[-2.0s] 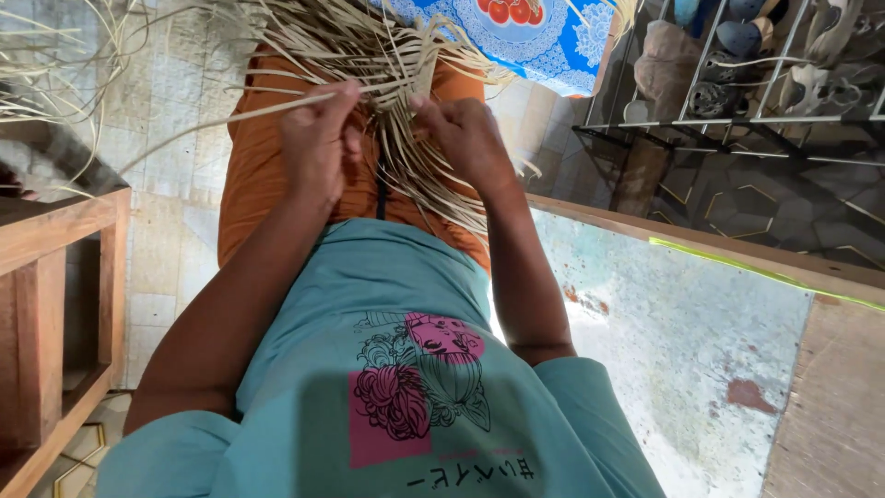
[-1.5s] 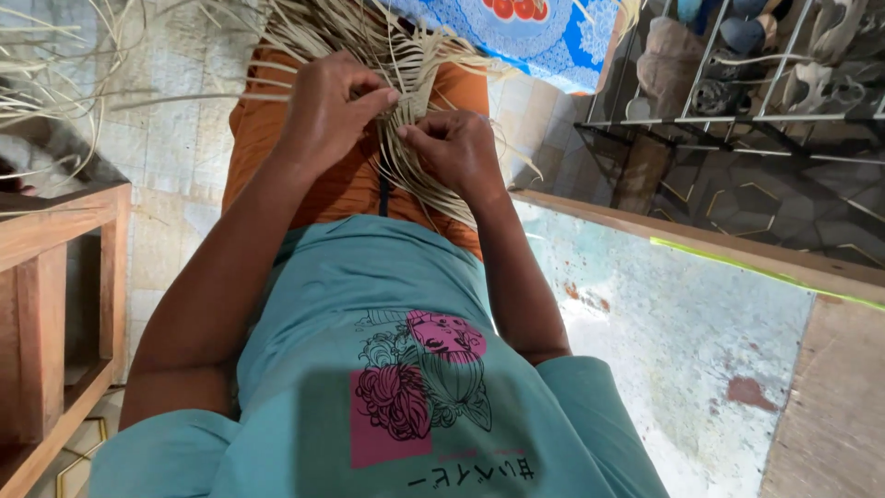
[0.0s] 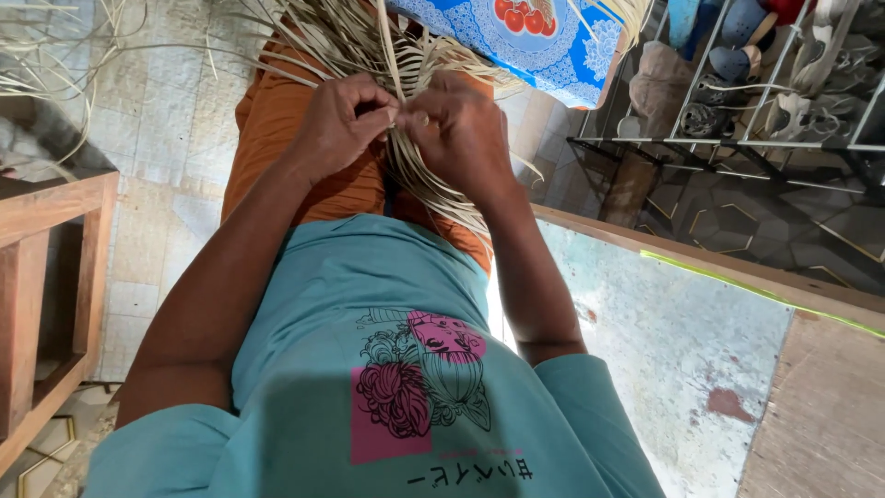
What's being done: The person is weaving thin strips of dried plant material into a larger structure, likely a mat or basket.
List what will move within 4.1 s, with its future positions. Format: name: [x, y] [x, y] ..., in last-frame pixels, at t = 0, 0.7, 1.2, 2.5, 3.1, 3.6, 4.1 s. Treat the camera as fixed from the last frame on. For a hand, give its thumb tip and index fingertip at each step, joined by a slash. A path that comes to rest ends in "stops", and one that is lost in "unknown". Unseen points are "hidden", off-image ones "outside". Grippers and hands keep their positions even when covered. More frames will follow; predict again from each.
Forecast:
right hand: [406, 115]/[406, 118] [423, 141]/[427, 146] [412, 104]/[416, 111] [426, 126]/[438, 137] [414, 119]/[418, 120] [426, 103]/[431, 93] [412, 107]/[412, 98]

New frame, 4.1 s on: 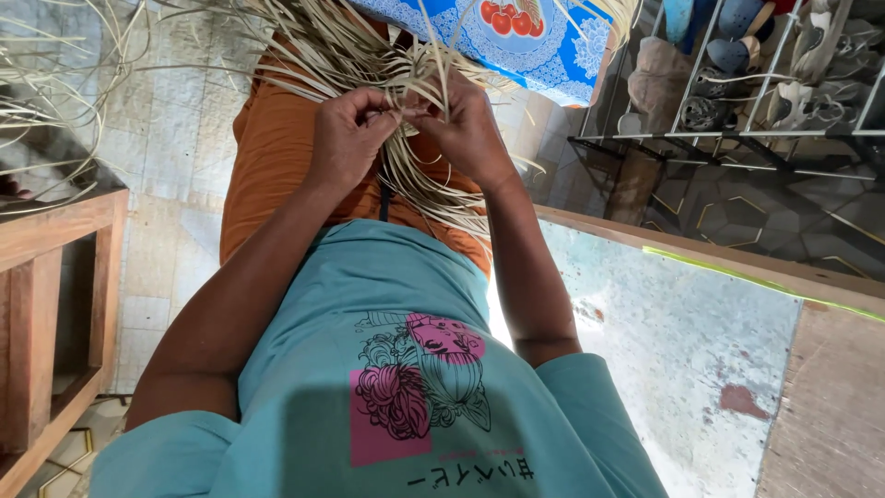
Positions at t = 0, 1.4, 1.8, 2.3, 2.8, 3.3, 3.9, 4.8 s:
woven straw piece with loose strips: [407, 94] [414, 93] [420, 99] [412, 100] [416, 97] [411, 93] [416, 88] [425, 95]
left hand: [396, 117]/[399, 113] [408, 109]/[381, 118] [417, 94]/[416, 90] outside [406, 118]/[389, 122] [405, 108]/[404, 110] [424, 102]/[418, 116] [414, 111]/[414, 122]
right hand: [407, 116]/[407, 107] [485, 120]/[600, 65] [416, 171]/[433, 180] [421, 183]/[431, 191] [413, 172]/[427, 182] [426, 115]/[422, 100] [419, 100]/[433, 109] [562, 69]/[555, 15]

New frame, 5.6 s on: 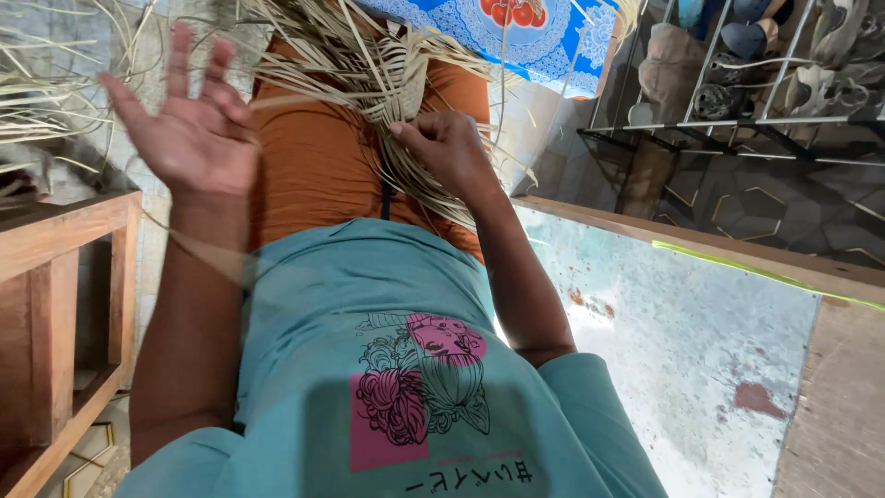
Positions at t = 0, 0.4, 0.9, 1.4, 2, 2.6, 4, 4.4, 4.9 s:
woven straw piece with loose strips: [401, 89] [394, 93] [393, 97] [383, 98] [379, 89] [393, 98] [399, 101] [395, 101] [392, 98]
left hand: [95, 91]/[181, 26] [353, 87]/[346, 93] [373, 109]/[370, 111] [371, 121]/[367, 122] [367, 117]/[371, 118] [378, 123]/[378, 129] [385, 125]/[387, 136] stops
right hand: [397, 127]/[425, 162] [390, 134]/[408, 166] [394, 121]/[394, 145] [391, 96]/[392, 93] [374, 123]/[384, 130] [404, 156]/[418, 162] [393, 154]/[410, 159] [422, 152]/[429, 150] [391, 118]/[398, 117]

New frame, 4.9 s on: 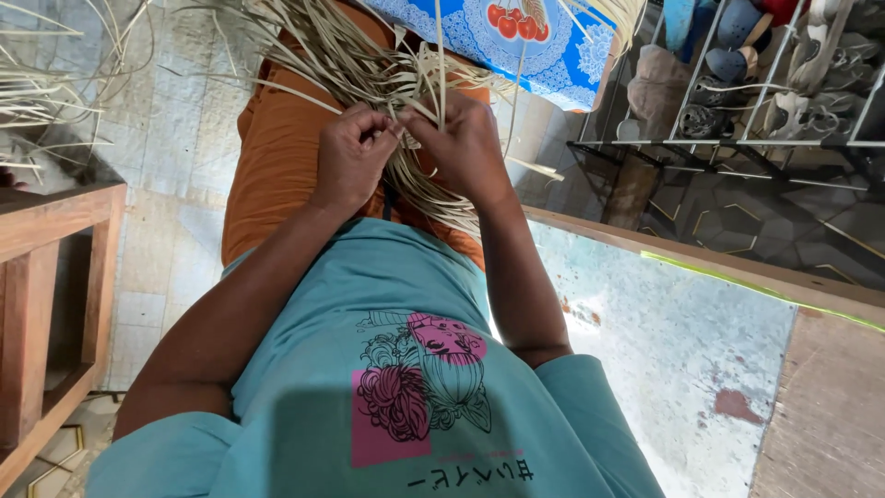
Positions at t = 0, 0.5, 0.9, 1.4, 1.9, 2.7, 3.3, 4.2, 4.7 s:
left hand: [396, 127]/[396, 139] [395, 125]/[391, 129] [394, 125]/[396, 113] [398, 125]/[397, 133] [398, 114]/[396, 125] [395, 65]/[390, 63] [349, 68]/[347, 95] [416, 107]/[409, 103] [420, 102]/[417, 106]
right hand: [403, 122]/[409, 121] [416, 108]/[426, 103] [407, 123]/[409, 104] [403, 94]/[405, 85] [421, 145]/[431, 149] [418, 174]/[432, 186] [412, 176]/[423, 184] [423, 114]/[422, 100] [415, 103]/[429, 115]

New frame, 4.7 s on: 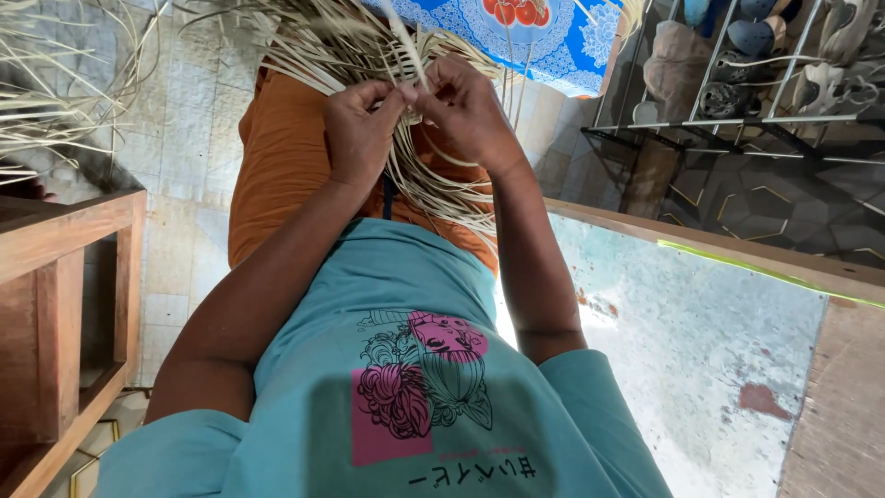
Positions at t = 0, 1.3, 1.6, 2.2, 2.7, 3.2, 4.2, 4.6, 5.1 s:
woven straw piece with loose strips: [404, 83] [403, 85] [399, 92] [397, 96] [377, 88] [396, 91] [380, 87] [376, 92] [393, 94]
left hand: [412, 92]/[409, 96] [328, 105]/[320, 136] [371, 87]/[360, 87] [369, 114]/[367, 112] [372, 127]/[376, 117] [378, 127]/[381, 127] [385, 128]/[379, 134] [378, 127]/[375, 124] [383, 121]/[381, 127]
right hand: [405, 93]/[421, 104] [408, 110]/[422, 155] [403, 132]/[418, 164] [393, 121]/[390, 136] [374, 108]/[372, 104] [390, 149]/[394, 145] [382, 110]/[388, 123] [378, 94]/[385, 99] [390, 144]/[396, 151]

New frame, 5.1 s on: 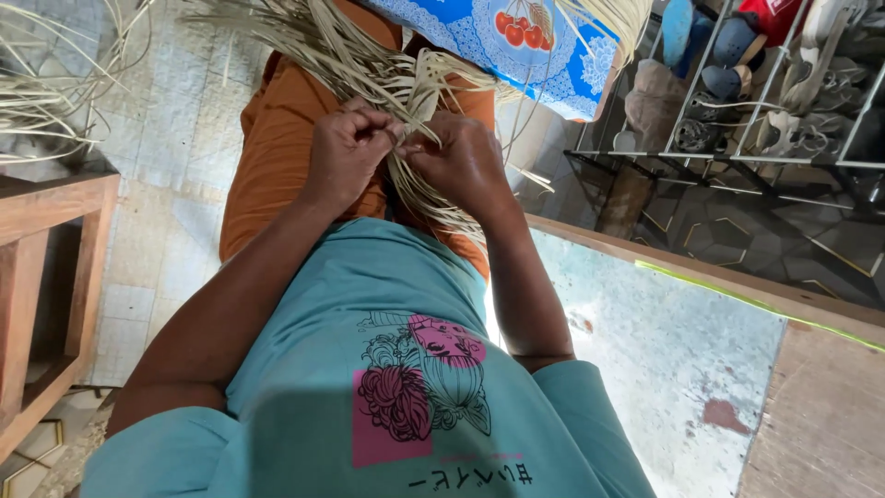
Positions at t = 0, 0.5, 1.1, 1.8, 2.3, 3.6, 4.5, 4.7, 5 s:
left hand: [400, 128]/[397, 133] [396, 125]/[398, 129] [403, 133]/[398, 135] [401, 130]/[399, 138] [404, 126]/[401, 129] [331, 44]/[324, 68] [402, 110]/[401, 130] stops
right hand: [407, 150]/[413, 157] [417, 157]/[426, 167] [410, 105]/[408, 101] [404, 104]/[406, 98] [416, 152]/[435, 137] [413, 182]/[426, 195] [401, 136]/[406, 137] [408, 190]/[414, 194] [473, 224]/[475, 213]

